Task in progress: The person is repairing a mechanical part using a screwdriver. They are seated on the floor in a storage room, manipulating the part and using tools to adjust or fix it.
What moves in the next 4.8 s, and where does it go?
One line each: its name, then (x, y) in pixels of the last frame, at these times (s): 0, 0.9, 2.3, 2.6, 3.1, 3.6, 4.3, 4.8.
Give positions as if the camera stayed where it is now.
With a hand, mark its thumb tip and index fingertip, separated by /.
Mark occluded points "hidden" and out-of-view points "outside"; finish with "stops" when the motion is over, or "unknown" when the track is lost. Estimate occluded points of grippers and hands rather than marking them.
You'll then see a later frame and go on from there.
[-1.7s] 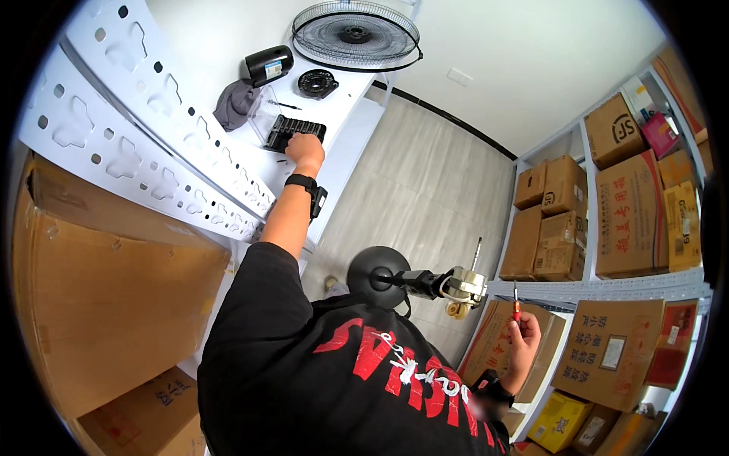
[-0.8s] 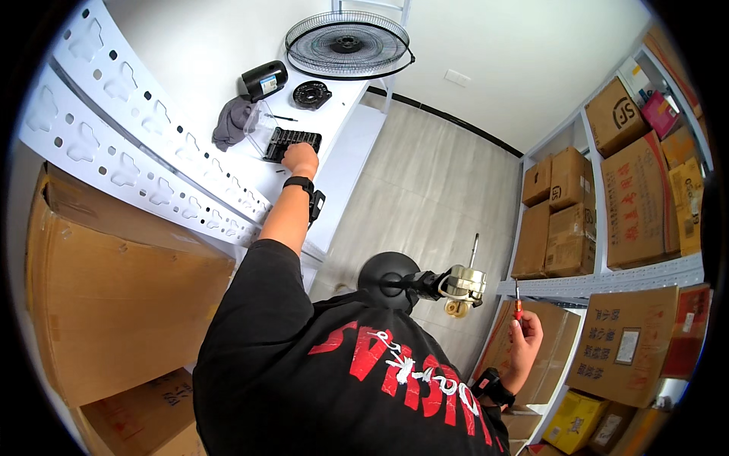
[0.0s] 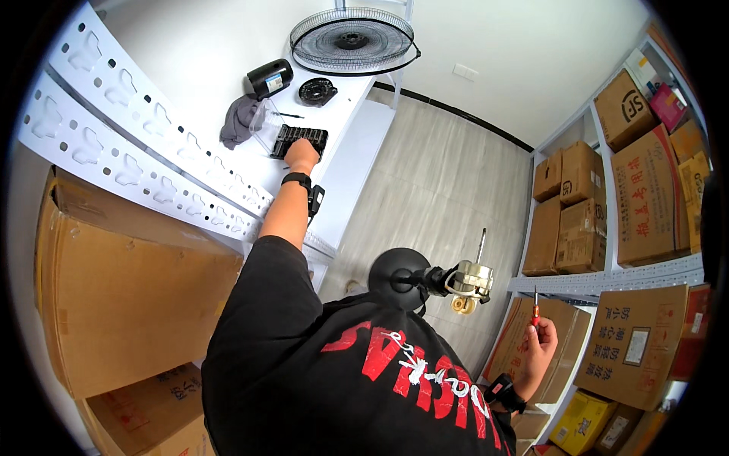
red and black screwdriver: (535, 313) (532, 317) (541, 299) (520, 331) (458, 332) (452, 351) (448, 373) hidden
small metal screw: hidden hidden hidden hidden (406, 288) (436, 330) (430, 362) (427, 358)
left hand: (311, 153)/(307, 152) (299, 139)/(296, 143) (371, 242)/(368, 238) (384, 271)/(380, 268) (401, 288)/(401, 284) (422, 329)/(425, 326) (426, 361)/(428, 359) (423, 356)/(424, 355)
right hand: (532, 325)/(534, 323) (526, 330)/(530, 325) (539, 312)/(538, 304) (519, 339)/(519, 330) (463, 340)/(459, 331) (453, 360)/(456, 351) (450, 381)/(453, 374) unknown

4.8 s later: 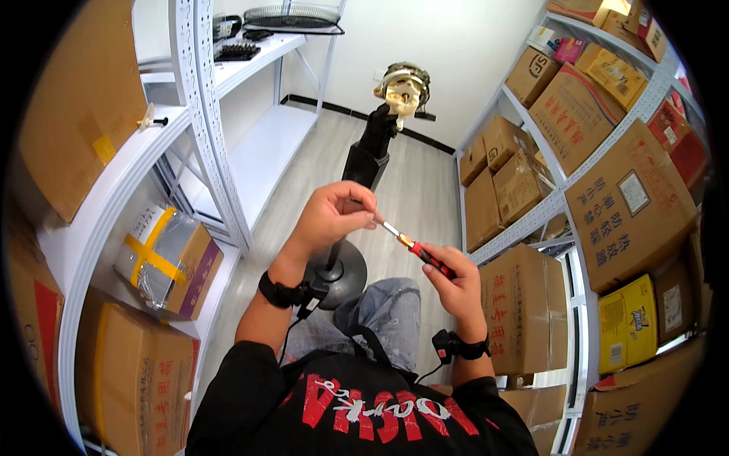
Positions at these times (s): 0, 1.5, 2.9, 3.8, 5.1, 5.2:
red and black screwdriver: hidden (421, 251) (423, 236) (451, 212) (447, 187) (446, 180)
fan motor on black pedestal stand: (403, 89) (403, 89) (403, 89) (401, 88) (417, 92) (420, 92)
small metal screw: (376, 217) (388, 218) (391, 205) (431, 172) (427, 142) (428, 137)
left hand: (368, 215)/(370, 207) (381, 215)/(384, 207) (385, 207)/(392, 194) (395, 123)/(381, 61) (428, 119)/(399, 71) (428, 120)/(403, 72)

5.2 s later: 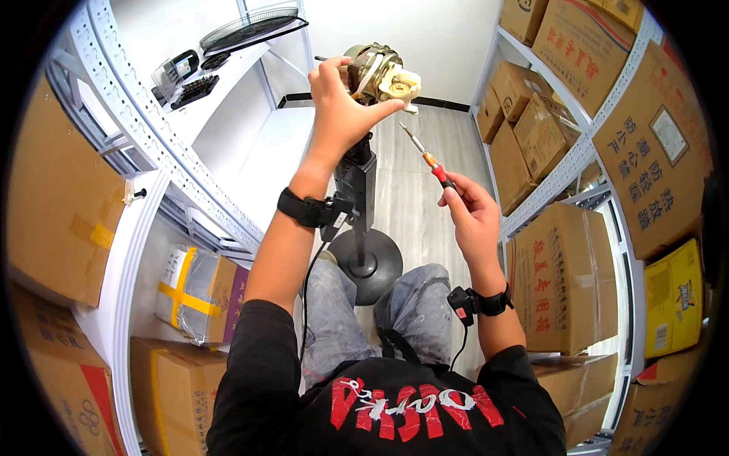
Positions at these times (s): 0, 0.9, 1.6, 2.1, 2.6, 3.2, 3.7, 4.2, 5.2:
red and black screwdriver: (437, 171) (424, 136) (425, 117) (427, 108) (423, 115) (420, 113) (400, 122) (409, 126) (441, 121)
small metal screw: (402, 124) (388, 100) hidden hidden hidden hidden hidden hidden (402, 104)
left hand: (397, 104)/(346, 58) (373, 104)/(344, 62) (367, 99)/(346, 60) (363, 101)/(347, 59) (360, 106)/(340, 62) (351, 111)/(327, 90) (352, 107)/(333, 77) (363, 89)/(345, 70) (379, 79)/(343, 71)
right hand: (447, 193)/(443, 174) (433, 153)/(434, 138) (442, 135)/(438, 118) (449, 123)/(442, 105) (438, 126)/(445, 118) (438, 131)/(446, 120) (419, 144)/(426, 140) (425, 147)/(438, 148) (457, 134)/(461, 124)

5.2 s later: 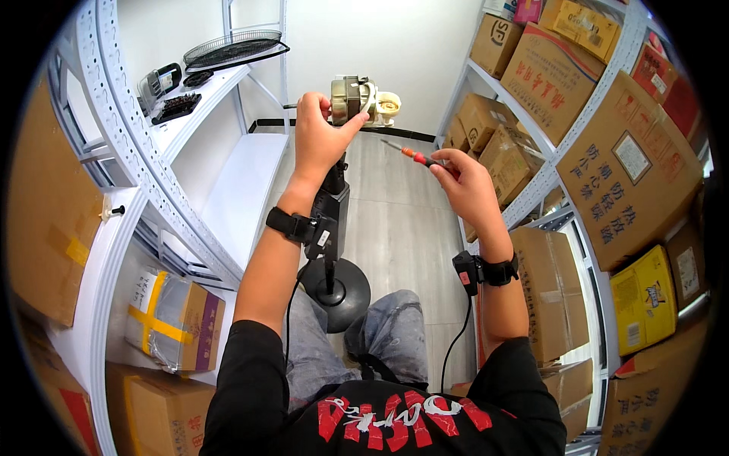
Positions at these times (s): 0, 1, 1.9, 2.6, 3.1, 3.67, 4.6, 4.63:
red and black screwdriver: (418, 157) (417, 139) (412, 148) (404, 145) (408, 148) (407, 147) (413, 143) (413, 143)
left hand: (362, 115)/(329, 105) (362, 128)/(349, 81) (346, 125)/(355, 86) (341, 125)/(354, 85) (343, 124)/(355, 86) (347, 126)/(355, 87) stops
right hand: (433, 169)/(437, 160) (430, 152)/(433, 140) (426, 161)/(427, 149) (419, 163)/(421, 148) (425, 167)/(426, 151) (422, 164)/(423, 151) (428, 159)/(433, 146) (428, 159)/(433, 147)

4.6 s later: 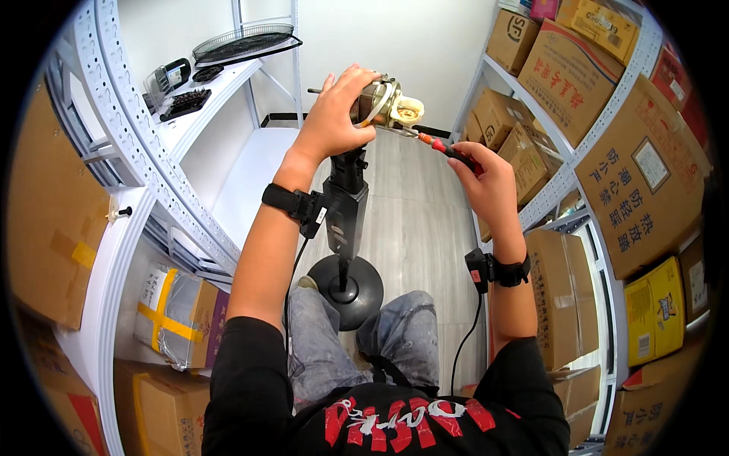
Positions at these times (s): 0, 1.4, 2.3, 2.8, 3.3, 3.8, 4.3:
right hand: (452, 162)/(457, 149) (448, 163)/(452, 154) (446, 165)/(451, 159) (447, 162)/(459, 169) (451, 157)/(444, 142) stops

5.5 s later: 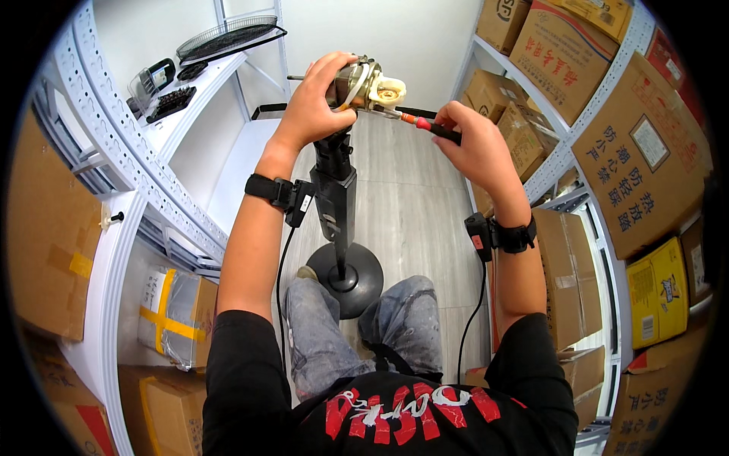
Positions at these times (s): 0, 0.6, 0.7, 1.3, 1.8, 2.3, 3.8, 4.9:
red and black screwdriver: (421, 123) (420, 120) (418, 123) (420, 124) (420, 123) (417, 127) (450, 159) (387, 77)
fan motor on black pedestal stand: (360, 85) (359, 86) (357, 85) (358, 87) (356, 85) (355, 83) (353, 85) (338, 96)
left hand: (348, 106)/(355, 60) (349, 106)/(354, 60) (348, 105)/(353, 60) (350, 105)/(354, 60) (349, 106)/(355, 60) (346, 105)/(353, 58) (338, 106)/(338, 61) (353, 147)/(330, 125)
right hand: (436, 133)/(444, 125) (430, 133)/(438, 124) (428, 137)/(435, 128) (426, 133)/(434, 129) (429, 134)/(433, 124) (421, 139)/(420, 130) (447, 169)/(456, 165) (373, 85)/(366, 83)

